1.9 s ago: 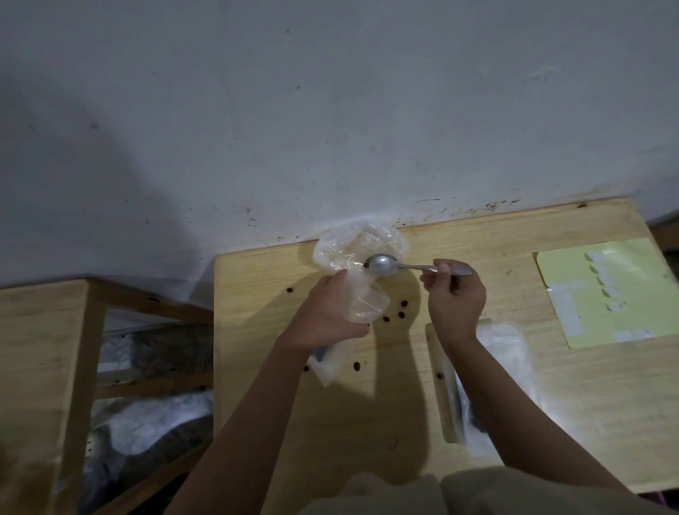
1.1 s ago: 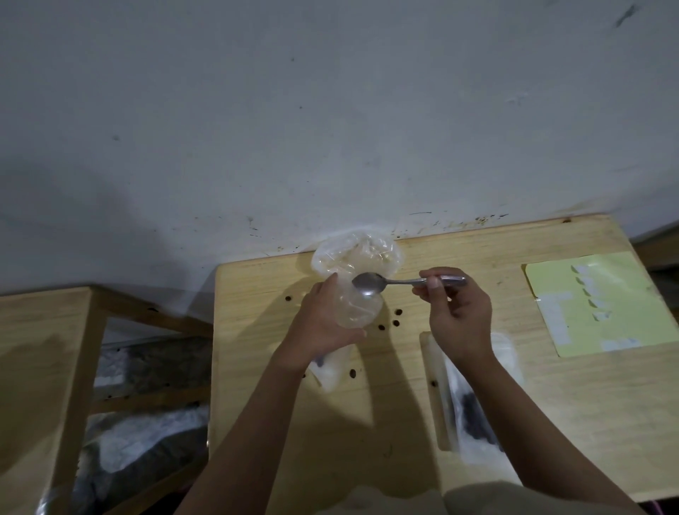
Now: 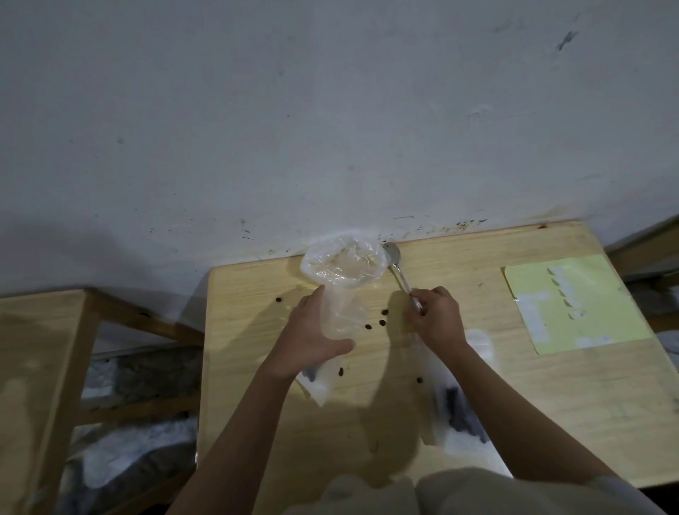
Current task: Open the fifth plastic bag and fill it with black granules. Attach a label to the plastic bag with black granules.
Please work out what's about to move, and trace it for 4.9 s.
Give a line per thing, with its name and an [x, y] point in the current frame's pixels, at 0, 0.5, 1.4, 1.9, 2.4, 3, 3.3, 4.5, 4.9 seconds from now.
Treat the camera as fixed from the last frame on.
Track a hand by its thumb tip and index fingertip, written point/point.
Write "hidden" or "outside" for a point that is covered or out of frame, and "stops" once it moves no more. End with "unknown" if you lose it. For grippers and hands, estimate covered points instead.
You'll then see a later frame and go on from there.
zip bag of black granules: [334, 334] [340, 326] [351, 421] [426, 413] [472, 415] [551, 432] [551, 387] [542, 321] [550, 342]
small white label: [555, 270] [555, 270] [555, 270] [555, 270] [555, 270] [555, 270] [555, 270] [570, 277] [543, 305]
left hand: [360, 346]/[329, 288] [367, 333]/[308, 271] [325, 355]/[330, 371] [418, 370]/[419, 375] [453, 368]/[453, 371] [535, 400]/[527, 355] [540, 367]/[544, 334] [520, 305]/[526, 273] [546, 310]/[544, 290]
right hand: [413, 306]/[411, 292] [380, 300]/[381, 303] [382, 369]/[385, 376] [442, 363]/[451, 373] [499, 371]/[523, 397] [593, 358]/[581, 371] [607, 317]/[596, 330] [579, 276]/[593, 284] [548, 303]/[567, 309]

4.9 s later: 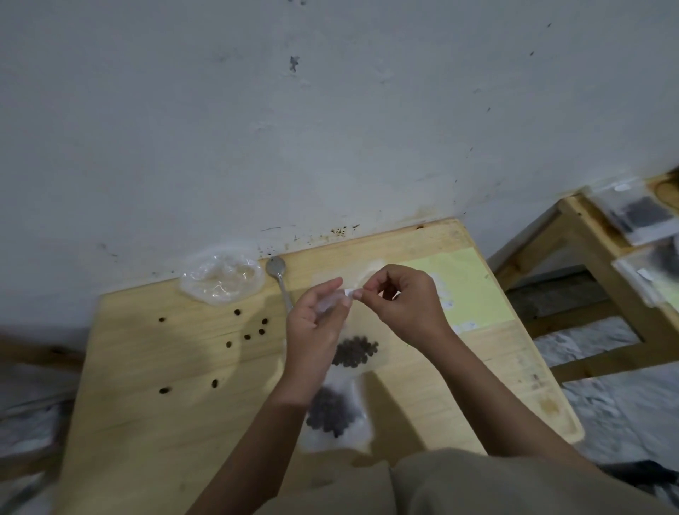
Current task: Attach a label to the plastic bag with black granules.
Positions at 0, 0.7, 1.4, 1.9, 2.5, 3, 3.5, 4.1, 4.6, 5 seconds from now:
zip bag of black granules: [353, 326] [307, 360] [90, 381] [124, 336] stops
zip bag of black granules: [334, 398] [334, 398] [334, 398] [334, 398] [334, 398] [334, 390] [336, 361] [367, 319] [370, 321] [341, 345]
small white label: [350, 293] [312, 330] [87, 339] [125, 307] stops
small white label: [434, 278] [434, 278] [434, 278] [434, 278] [434, 278] [434, 278] [436, 275] [427, 262] [365, 294] [337, 315]
left hand: [349, 297]/[344, 279] [304, 332]/[302, 334] [65, 375]/[52, 357] [112, 358]/[104, 341] [156, 366]/[149, 342] [338, 384]/[309, 356] [325, 346]/[315, 335] [353, 311]/[348, 281] [361, 305]/[358, 285] [329, 320]/[326, 312]
right hand: [351, 291]/[366, 294] [315, 321]/[323, 329] [126, 370]/[119, 349] [143, 337]/[153, 316] [197, 356]/[200, 343] [417, 338]/[420, 330] [446, 276]/[444, 279] [427, 260]/[432, 261] [366, 293]/[378, 290] [343, 312]/[351, 309]

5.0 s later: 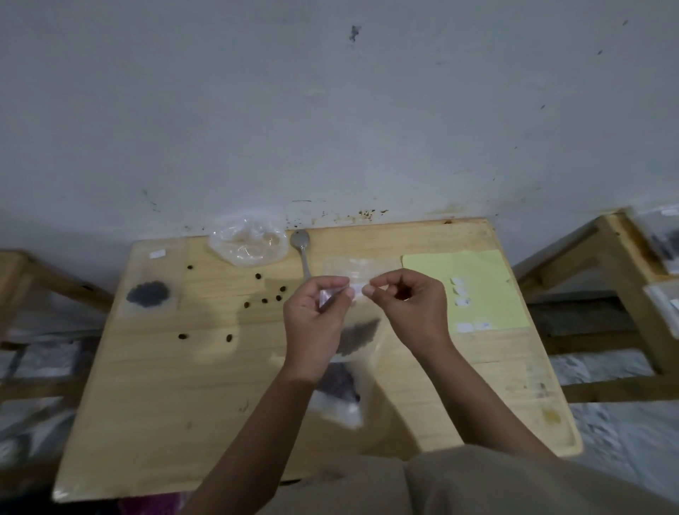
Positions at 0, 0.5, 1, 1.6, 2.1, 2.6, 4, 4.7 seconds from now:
zip bag of black granules: [358, 316] [231, 315] [163, 287] [161, 279] [151, 278] stops
zip bag of black granules: [339, 380] [339, 380] [339, 380] [339, 380] [339, 364] [364, 343] [400, 310] [282, 334]
small white label: [358, 289] [219, 279] [155, 262] [152, 256] stops
small white label: [458, 282] [458, 282] [458, 282] [458, 282] [458, 282] [458, 282] [399, 280] [289, 302]
left hand: [350, 290]/[349, 282] [189, 287]/[180, 269] [125, 300]/[123, 283] [137, 287]/[135, 272] [314, 347]/[310, 328] [347, 325]/[349, 314] [382, 290]/[396, 266] [274, 308]/[279, 300]
right hand: [364, 286]/[372, 284] [238, 322]/[236, 314] [155, 288]/[170, 275] [171, 290]/[183, 274] [361, 354]/[376, 342] [385, 333]/[388, 319] [405, 277]/[418, 283] [293, 300]/[293, 298]

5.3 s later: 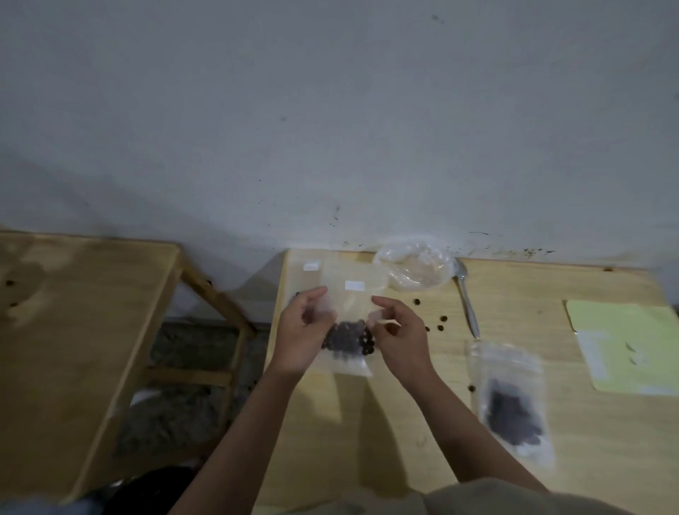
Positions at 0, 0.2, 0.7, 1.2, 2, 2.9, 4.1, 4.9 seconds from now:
zip bag of black granules: [351, 317] [324, 296] [316, 288] [309, 287] stops
zip bag of black granules: [511, 401] [511, 401] [511, 401] [510, 399] [577, 388] [595, 357] [615, 380] [452, 379]
small white label: [354, 286] [326, 268] [318, 265] stops
small white label: [633, 347] [633, 347] [633, 347] [633, 347] [633, 347] [629, 347] [615, 352] [454, 347]
left hand: [332, 311]/[327, 287] [315, 311]/[304, 290] [314, 298]/[306, 281] [489, 381]/[479, 362] [573, 376]/[575, 351] [608, 358]/[603, 328] [635, 367]/[648, 350] [453, 359]/[457, 342]
right hand: [371, 320]/[371, 298] [337, 295]/[343, 275] [336, 300]/[344, 276] [529, 394]/[536, 375] [613, 386]/[624, 368] [654, 352]/[647, 356] [645, 360]/[665, 369] [493, 361]/[514, 362]

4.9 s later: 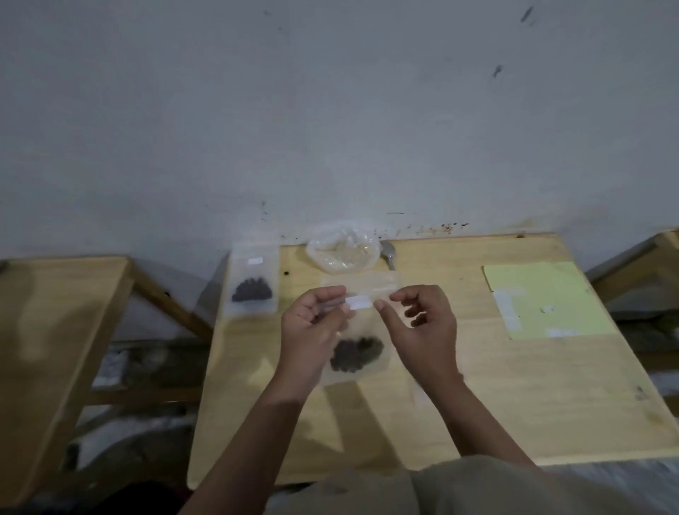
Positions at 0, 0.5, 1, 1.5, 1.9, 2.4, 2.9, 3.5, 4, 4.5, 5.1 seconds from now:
zip bag of black granules: [358, 329] [280, 299] [261, 285] [256, 278] stops
zip bag of black granules: [440, 362] [440, 362] [440, 362] [440, 362] [430, 355] [436, 345] [486, 327] [500, 327] [514, 328] [503, 330] [495, 340]
small white label: [360, 303] [275, 268] [261, 260] [257, 255] stops
small white label: [547, 309] [547, 309] [547, 309] [547, 309] [547, 309] [547, 309] [547, 309] [549, 300] [520, 295] [509, 304] [500, 312]
left hand: [347, 306]/[346, 290] [256, 312]/[246, 290] [242, 295]/[238, 292] [264, 295]/[256, 278] [389, 343]/[384, 328] [424, 341]/[423, 326] [476, 322]/[482, 297] [496, 320]/[494, 297] [508, 323]/[517, 289] [504, 313]/[507, 299] [492, 320]/[497, 309]
right hand: [379, 303]/[393, 300] [283, 304]/[286, 285] [258, 285]/[270, 269] [293, 297]/[298, 281] [443, 346]/[451, 334] [469, 353]/[466, 336] [565, 311]/[567, 307] [560, 300]/[560, 304] [522, 297]/[535, 299] [512, 305]/[524, 307] [510, 309]/[526, 311]

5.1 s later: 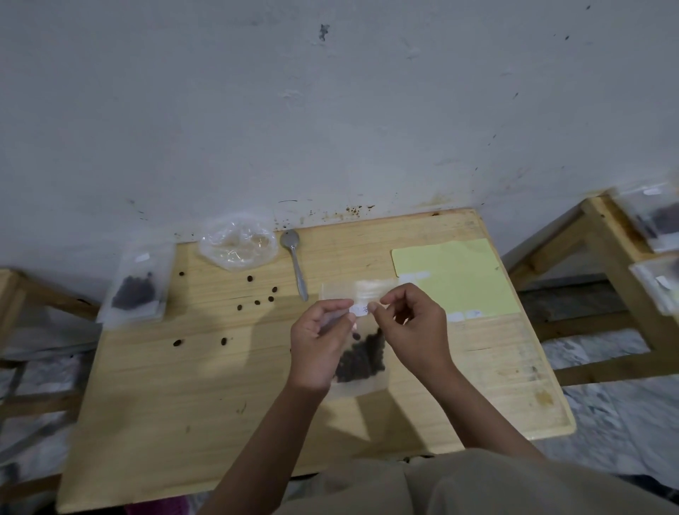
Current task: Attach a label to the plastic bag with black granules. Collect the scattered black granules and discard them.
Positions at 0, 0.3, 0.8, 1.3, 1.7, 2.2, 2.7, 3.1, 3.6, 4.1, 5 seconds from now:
zip bag of black granules: [359, 338] [285, 347] [118, 358] [108, 285] [123, 279] [125, 279] [128, 279] [123, 278] [128, 282] stops
small white label: [360, 308] [298, 316] [136, 314] [123, 262] [134, 257] stops
left hand: [352, 317]/[352, 306] [287, 326]/[290, 314] [115, 336]/[108, 305] [106, 314]/[100, 295] [116, 301]/[113, 292] [118, 299]/[112, 286] [121, 301]/[114, 287] [122, 301]/[115, 291] [174, 365]/[163, 338] [182, 372]/[165, 342] [181, 371]/[162, 341]
right hand: [371, 304]/[383, 306] [310, 330]/[302, 315] [159, 368]/[154, 322] [128, 299]/[146, 275] [135, 292]/[158, 269] [136, 290]/[159, 269] [135, 291]/[158, 267] [140, 288]/[156, 265] [207, 345]/[212, 330] [290, 359]/[302, 343] [223, 340]/[233, 333]

